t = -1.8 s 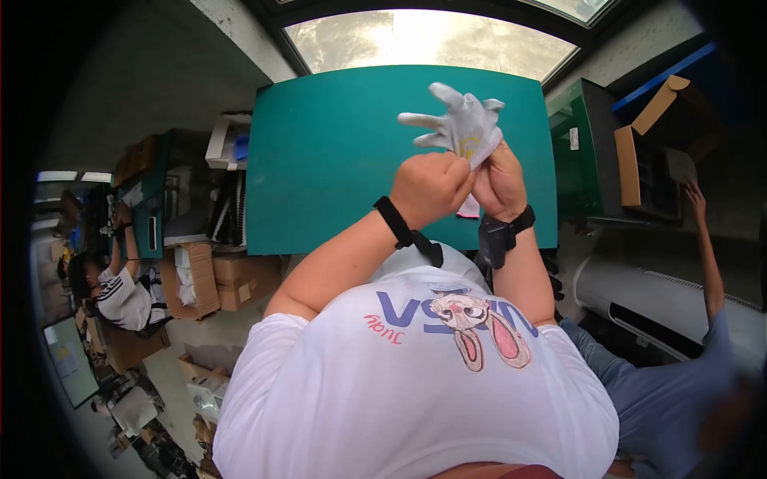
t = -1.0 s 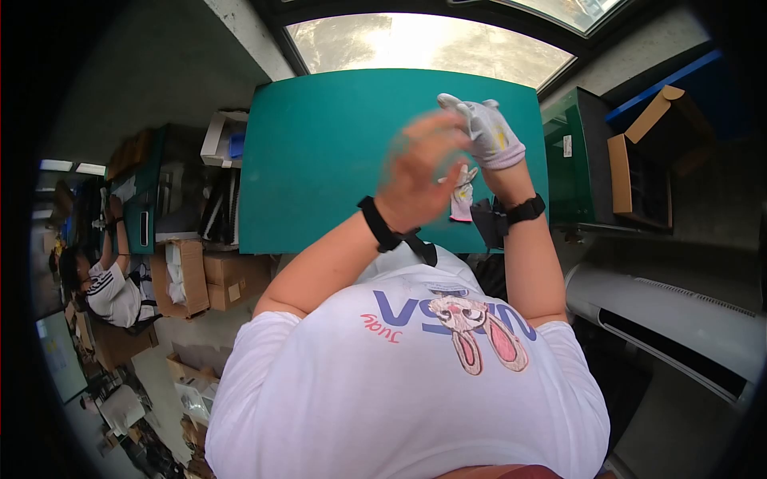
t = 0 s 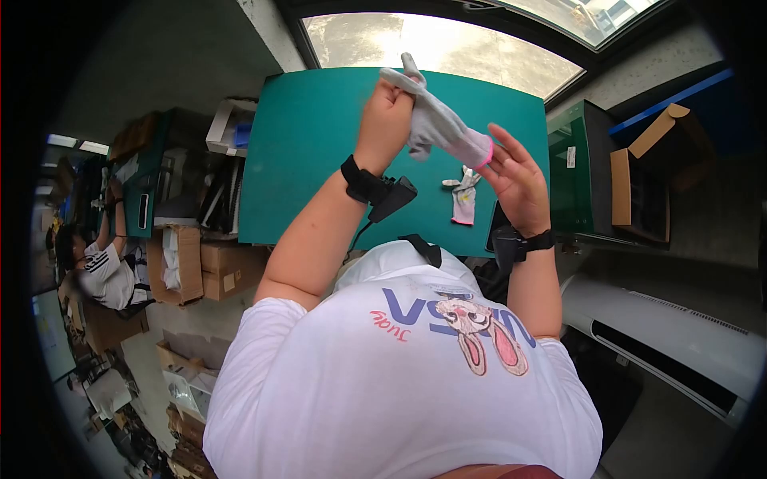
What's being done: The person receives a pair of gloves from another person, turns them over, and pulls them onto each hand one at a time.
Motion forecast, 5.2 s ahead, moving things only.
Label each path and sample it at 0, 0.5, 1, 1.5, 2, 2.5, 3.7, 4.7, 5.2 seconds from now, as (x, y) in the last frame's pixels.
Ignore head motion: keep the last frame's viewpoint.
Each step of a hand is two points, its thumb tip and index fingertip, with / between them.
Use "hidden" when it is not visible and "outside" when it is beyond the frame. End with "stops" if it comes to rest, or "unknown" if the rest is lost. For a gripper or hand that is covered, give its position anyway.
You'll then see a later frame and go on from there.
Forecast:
light grey glove with pink cuff: (439, 122) (465, 126) (407, 148) stops
grey glove with darker palm and pink cuff: (464, 196) (464, 196) (464, 196) (435, 168) (425, 170) (397, 163) (393, 183) (372, 180) (382, 171)
left hand: (412, 85)/(416, 82) (428, 116)/(435, 110) (381, 170)/(373, 167) (430, 187)/(432, 190) (408, 172)/(411, 156) (378, 163)/(384, 155) (388, 198)/(387, 192) (372, 184)/(382, 179) (390, 191)/(399, 180)
right hand: (512, 161)/(494, 129) (518, 145)/(503, 134) (474, 204)/(482, 205) (442, 204)/(443, 194) (448, 174)/(433, 171) (441, 188)/(424, 179) (403, 193)/(405, 197) (391, 202)/(393, 200) (377, 194)/(380, 201)

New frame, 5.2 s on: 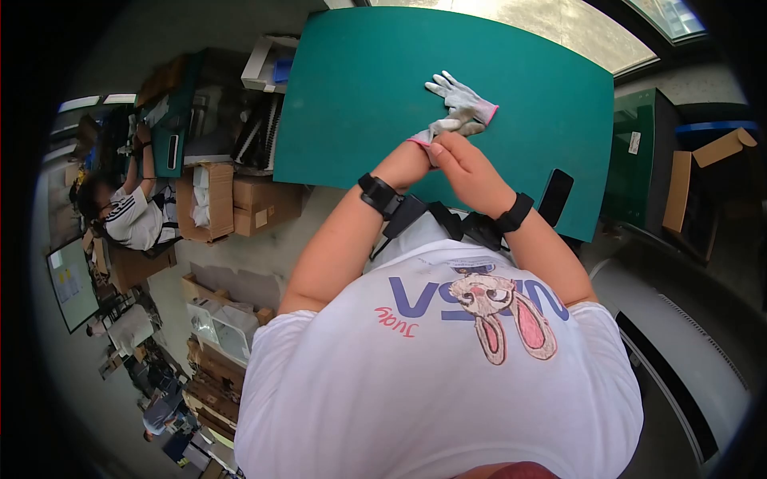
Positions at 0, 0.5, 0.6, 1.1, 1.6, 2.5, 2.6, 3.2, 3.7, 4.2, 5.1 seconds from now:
grey glove with darker palm and pink cuff: (446, 128) (426, 110) (423, 107) (421, 111) (410, 90) (402, 103) (389, 114) (408, 111) (391, 82) (415, 76) (383, 130)
left hand: (446, 145)/(457, 134) (423, 92)/(436, 67) (408, 89)/(436, 66) (408, 67)/(469, 73) (439, 69)/(439, 33) (431, 109)/(424, 80) (429, 112)/(413, 85) (443, 121)/(444, 110) (366, 32)/(408, 21) (368, 25)/(438, 3) (423, 111)/(408, 87)
right hand: (433, 149)/(435, 157) (434, 150)/(439, 171) (433, 148)/(437, 169) (414, 159)/(425, 173) (417, 165)/(426, 177) (421, 172)/(410, 165) (414, 215)/(397, 209) (416, 150)/(413, 140) (460, 101)/(445, 101) (425, 132)/(420, 135) (474, 114)/(484, 117)

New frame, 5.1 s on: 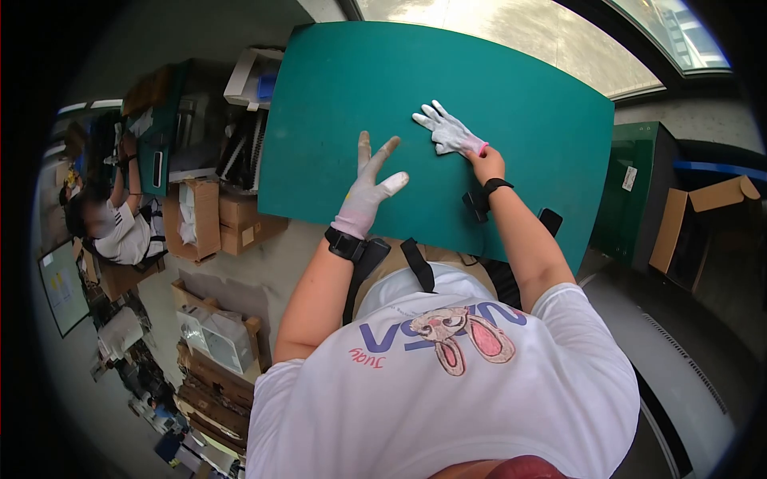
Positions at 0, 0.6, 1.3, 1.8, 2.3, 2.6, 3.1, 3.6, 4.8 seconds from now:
light grey glove with pink cuff: (453, 134) (436, 180) (449, 204) (461, 213) (411, 201) (357, 226) (318, 305) (323, 289) (477, 266)
grey glove with darker palm and pink cuff: (366, 194) (381, 185) (365, 197) (359, 212) (308, 247) (285, 257) (294, 314) (294, 301) (425, 254)
left hand: (408, 176)/(393, 139) (423, 156)/(434, 164) (408, 163)/(431, 172) (406, 180)/(433, 170) (334, 216)/(348, 172) (288, 227)/(296, 211) (299, 292)/(298, 266) (304, 275)/(298, 267) (470, 252)/(494, 227)
right hand: (464, 151)/(474, 153) (496, 173)/(483, 169) (515, 192)/(508, 187) (527, 192)/(515, 179) (488, 166)/(464, 158) (417, 170)/(402, 164) (311, 245)/(314, 251) (336, 233)/(344, 239) (494, 262)/(497, 256)

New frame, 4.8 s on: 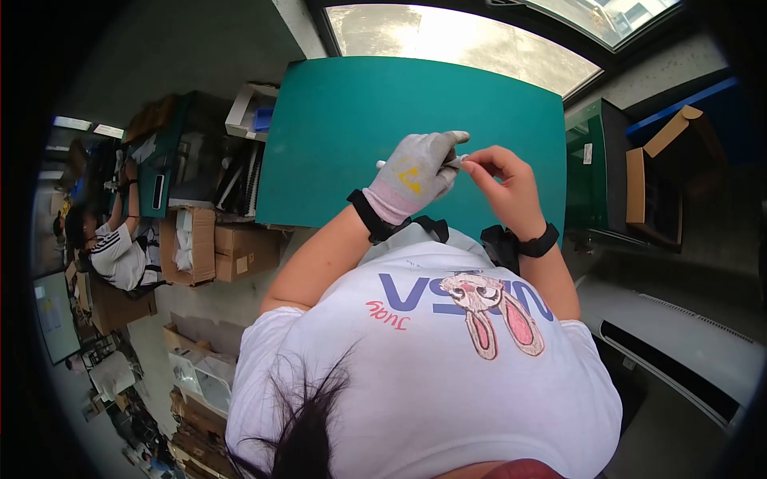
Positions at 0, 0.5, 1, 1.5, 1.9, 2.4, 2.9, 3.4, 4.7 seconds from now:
light grey glove with pink cuff: (455, 162) (444, 183) (470, 177) (470, 159) (465, 152) (456, 159) (453, 142) (443, 149) (454, 156)
grey glove with darker palm and pink cuff: (415, 171) (402, 164) (392, 162) (409, 172) (412, 171) (408, 169) (408, 168) (391, 164) (396, 175)
left hand: (450, 166)/(463, 137) (457, 151)/(458, 148) (440, 137)/(451, 138) (461, 167)/(458, 146) (455, 163)/(451, 155) (447, 165)/(452, 150) (468, 176)/(467, 141) (445, 153)/(451, 145) (431, 138)/(445, 132)
right hand: (470, 168)/(471, 165) (503, 141)/(492, 131) (482, 161)/(471, 161) (484, 154)/(484, 139) (472, 166)/(475, 161) (475, 162)/(476, 160) (488, 158)/(487, 153) (531, 149)/(535, 142) (493, 139)/(476, 125)

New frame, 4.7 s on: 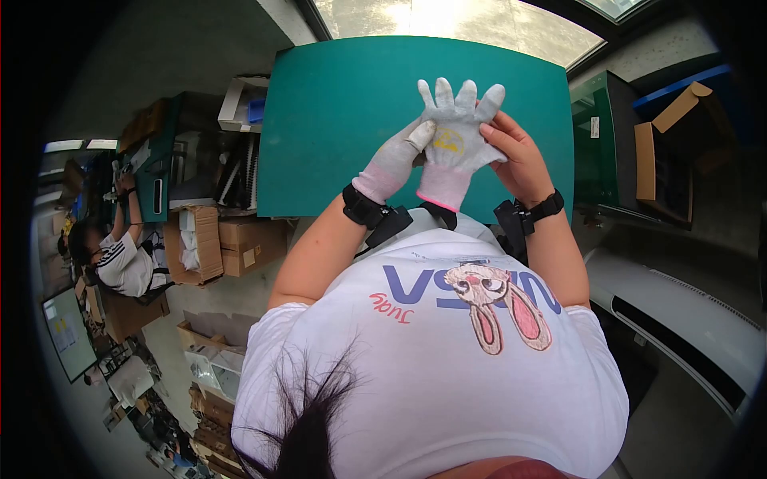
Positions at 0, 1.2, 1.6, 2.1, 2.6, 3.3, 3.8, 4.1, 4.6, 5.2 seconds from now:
light grey glove with pink cuff: (454, 139) (452, 126) (437, 141) (419, 130) (372, 147) (345, 161) (312, 206) (352, 180) (401, 149) (436, 131)
grey glove with darker palm and pink cuff: (393, 163) (392, 161) (397, 162) (365, 146) (334, 163) (319, 209) (325, 234) (356, 212) (335, 204) (319, 176)
left hand: (428, 122)/(443, 113) (428, 136)/(432, 115) (433, 148)/(434, 130) (401, 120)/(402, 122) (368, 137)/(373, 139) (342, 179)/(341, 174) (336, 208)/(329, 204) (370, 184)/(363, 180) (348, 156)/(373, 131) (287, 147)/(321, 122)
right hand: (495, 120)/(476, 105) (478, 119)/(464, 129) (456, 142)/(461, 135) (470, 130)/(468, 125) (388, 162)/(380, 153) (360, 150)/(366, 151) (328, 181)/(327, 196) (357, 169)/(363, 179) (441, 105)/(424, 108) (484, 118)/(476, 119)

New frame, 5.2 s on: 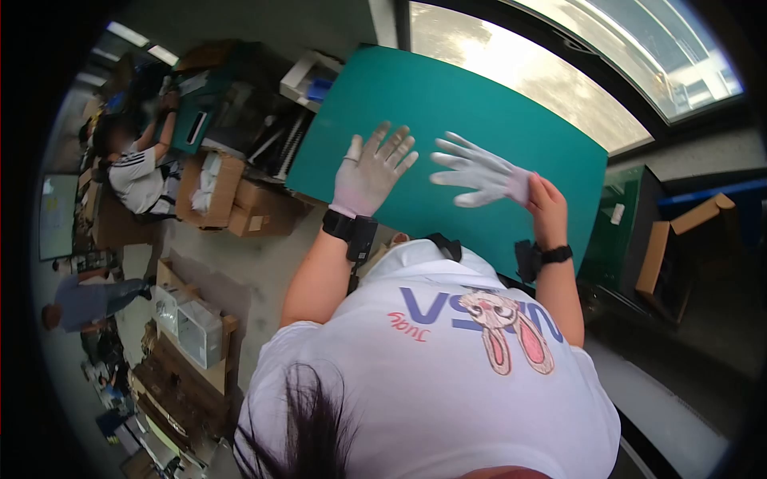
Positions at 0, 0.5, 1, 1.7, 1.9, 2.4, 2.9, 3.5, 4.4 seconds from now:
light grey glove with pink cuff: (487, 175) (517, 194) (538, 193) (551, 196) (554, 195) (551, 199) (513, 229) (517, 213) (494, 168)
grey glove with darker palm and pink cuff: (370, 175) (348, 166) (389, 157) (476, 160) (474, 155) (466, 153) (408, 143) (403, 164) (442, 149)
left hand: (351, 135)/(392, 126) (307, 145)/(354, 98) (388, 129)/(429, 110) (519, 150)/(519, 156) (518, 145)/(517, 150) (509, 141)/(513, 148) (441, 118)/(446, 120) (446, 154)/(446, 136) (475, 150)/(457, 141)
right hand: (534, 179)/(525, 176) (552, 191)/(542, 190) (568, 197)/(557, 190) (588, 228)/(576, 219) (587, 229)/(576, 219) (586, 233)/(576, 222) (525, 237)/(521, 239) (533, 218)/(529, 218) (446, 195)/(451, 185)

